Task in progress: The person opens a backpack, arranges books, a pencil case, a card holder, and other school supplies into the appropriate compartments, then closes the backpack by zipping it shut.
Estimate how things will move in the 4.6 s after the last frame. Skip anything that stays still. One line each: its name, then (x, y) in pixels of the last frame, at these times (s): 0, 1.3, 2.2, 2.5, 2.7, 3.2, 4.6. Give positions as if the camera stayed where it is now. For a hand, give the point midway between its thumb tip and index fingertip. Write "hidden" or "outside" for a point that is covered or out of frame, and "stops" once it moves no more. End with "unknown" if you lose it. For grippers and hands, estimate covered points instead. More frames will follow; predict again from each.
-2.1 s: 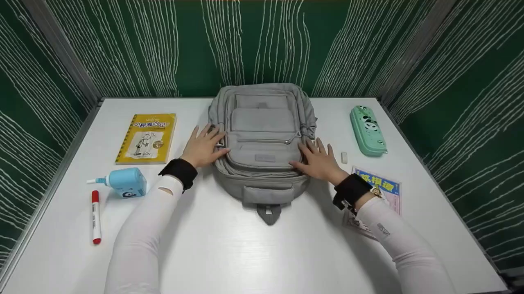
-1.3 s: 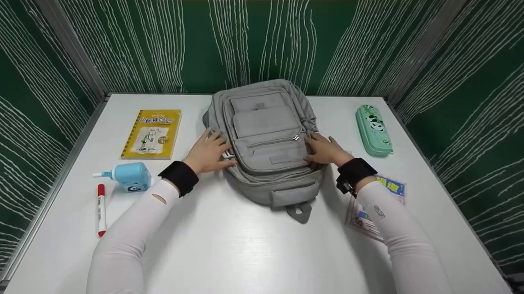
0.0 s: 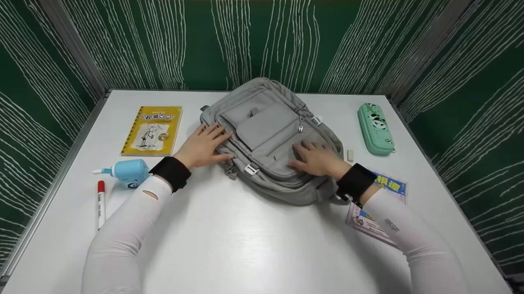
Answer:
gray backpack: (269, 140) (261, 135) stops
left hand: (242, 143) (241, 160) (243, 160) (249, 162) (250, 163) (248, 162) (238, 156)
right hand: (302, 152) (301, 163) (285, 168) (272, 180) (268, 181) (268, 180) (283, 181)

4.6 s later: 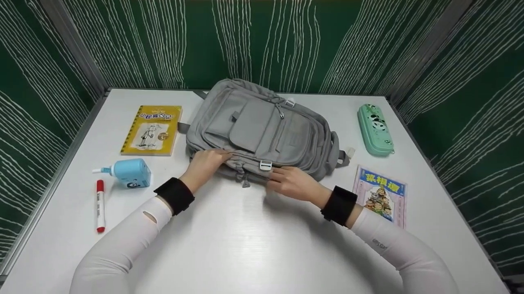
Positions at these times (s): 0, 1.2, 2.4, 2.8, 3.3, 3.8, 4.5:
gray backpack: (260, 133) (252, 130) (251, 130) (251, 130) (251, 131) (249, 136) (249, 140)
left hand: (238, 156) (222, 144) (242, 157) (285, 174) (282, 177) (271, 186) (249, 188)
right hand: (283, 182) (304, 182) (321, 172) (322, 172) (321, 172) (327, 168) (336, 168)

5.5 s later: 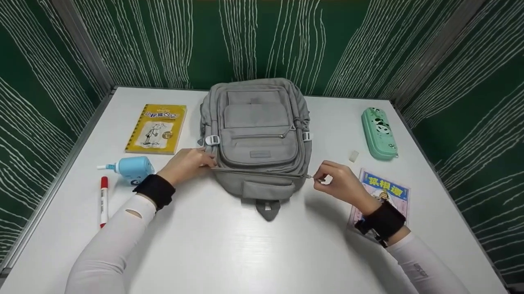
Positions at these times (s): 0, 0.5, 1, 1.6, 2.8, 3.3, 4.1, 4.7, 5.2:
left hand: (225, 168) (223, 166) (245, 178) (283, 184) (269, 194) (269, 195) (269, 198) (265, 194) (259, 192)
right hand: (327, 180) (327, 182) (328, 182) (328, 183) (333, 154) (332, 141) (331, 134) (330, 136) (297, 160)

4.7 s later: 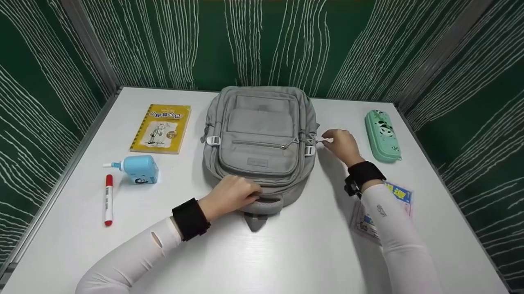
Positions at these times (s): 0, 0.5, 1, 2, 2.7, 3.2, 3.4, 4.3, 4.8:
left hand: (268, 195) (262, 192) (259, 192) (252, 183) (198, 127) (182, 134) (185, 144) (186, 136) (178, 141)
right hand: (333, 138) (300, 161) (282, 183) (284, 178) (286, 158) stops

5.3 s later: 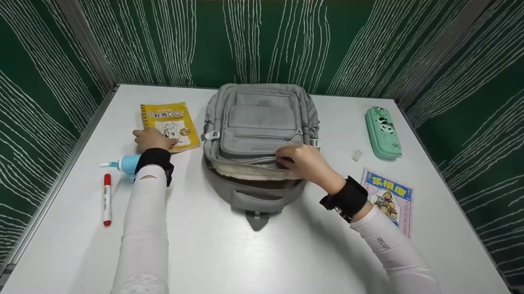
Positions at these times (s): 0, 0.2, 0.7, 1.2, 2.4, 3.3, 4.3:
yellow book: (169, 128) (170, 127) (173, 119) (169, 122) (191, 182) (242, 172) (252, 162)
left hand: (173, 137) (170, 130) (169, 115) (162, 119) (183, 173) (233, 159) (243, 149)
right hand: (288, 158) (288, 158) (288, 157) (290, 143) (291, 133) (291, 136) (293, 136)

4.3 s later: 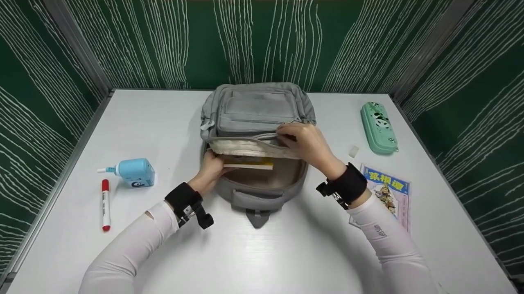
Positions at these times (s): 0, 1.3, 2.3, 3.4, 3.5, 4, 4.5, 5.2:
left hand: (239, 149) (247, 147) (238, 140) (264, 144) stops
right hand: (287, 134) (288, 136) (287, 141) (286, 143) (287, 144) (306, 144) (380, 174) (402, 211)

